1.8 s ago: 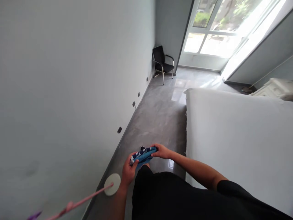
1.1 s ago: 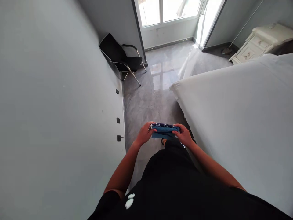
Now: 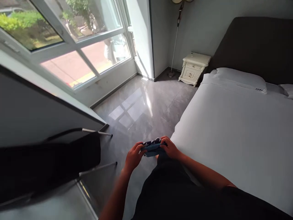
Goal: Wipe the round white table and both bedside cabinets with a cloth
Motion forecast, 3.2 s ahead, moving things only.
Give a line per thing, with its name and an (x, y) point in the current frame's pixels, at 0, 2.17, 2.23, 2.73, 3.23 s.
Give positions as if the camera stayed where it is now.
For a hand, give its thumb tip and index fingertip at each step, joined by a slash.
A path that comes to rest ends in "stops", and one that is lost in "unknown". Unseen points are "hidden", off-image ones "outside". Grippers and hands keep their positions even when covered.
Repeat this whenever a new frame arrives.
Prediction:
blue houndstooth cloth: (154, 147) (203, 53) (203, 54) (204, 55) (202, 58)
left hand: (145, 148)/(144, 147) (186, 50)/(185, 51) (187, 50)/(186, 51) (193, 52)/(189, 50) unknown
right hand: (160, 145)/(162, 144) (201, 53)/(202, 54) (201, 54)/(202, 55) (202, 54)/(203, 55) (200, 58)/(201, 59)

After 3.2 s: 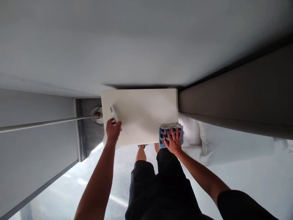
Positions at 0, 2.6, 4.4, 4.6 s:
blue houndstooth cloth: (171, 136) (126, 126) (119, 146) (160, 136)
white remote control: hidden (101, 171) hidden (109, 171)
right hand: (164, 138)/(165, 129) (119, 130)/(120, 120) (117, 156)/(111, 149) (154, 143)/(154, 134)

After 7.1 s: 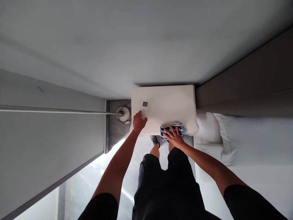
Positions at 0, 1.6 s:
right hand: (169, 139)/(162, 135) outside

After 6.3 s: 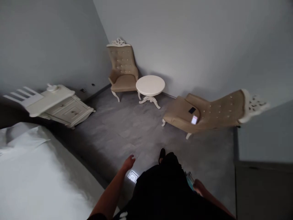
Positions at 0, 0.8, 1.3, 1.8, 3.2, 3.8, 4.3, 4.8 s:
blue houndstooth cloth: hidden hidden (155, 79) (156, 84) (150, 91) (140, 79) (157, 79) (148, 90)

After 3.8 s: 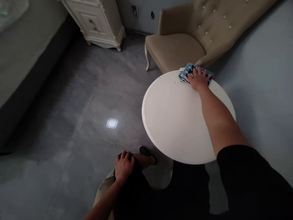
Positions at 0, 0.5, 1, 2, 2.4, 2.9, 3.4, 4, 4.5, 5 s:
blue houndstooth cloth: (195, 76) (224, 129) (154, 123) (229, 111) (203, 154) (157, 106) (209, 85) (189, 149) (186, 95) (212, 140)
left hand: (132, 157)/(129, 152) (136, 157)/(133, 153) (134, 157)/(131, 153) (135, 155)/(132, 150) (136, 158)/(132, 152) (134, 156)/(131, 151) (136, 152)/(133, 147) (137, 156)/(134, 152) (136, 153)/(133, 149) (137, 155)/(134, 152)
right hand: (188, 75)/(194, 70) (215, 129)/(220, 120) (145, 130)/(145, 115) (230, 116)/(237, 109) (194, 157)/(198, 145) (150, 110)/(150, 99) (203, 84)/(206, 78) (182, 153)/(181, 138) (179, 98)/(182, 89) (203, 143)/(206, 131)

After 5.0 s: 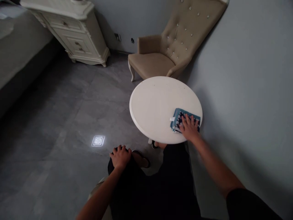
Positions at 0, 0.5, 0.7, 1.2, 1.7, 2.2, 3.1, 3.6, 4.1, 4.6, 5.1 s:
blue houndstooth cloth: (185, 122) (146, 102) (150, 87) (189, 90) (185, 130) (135, 104) (189, 91) (186, 104) (182, 120) (177, 140) (144, 127)
right hand: (180, 125)/(181, 116) (139, 105)/(139, 97) (144, 88)/(146, 82) (185, 89)/(188, 86) (179, 133)/(181, 125) (129, 108)/(128, 100) (190, 90)/(194, 89) unknown

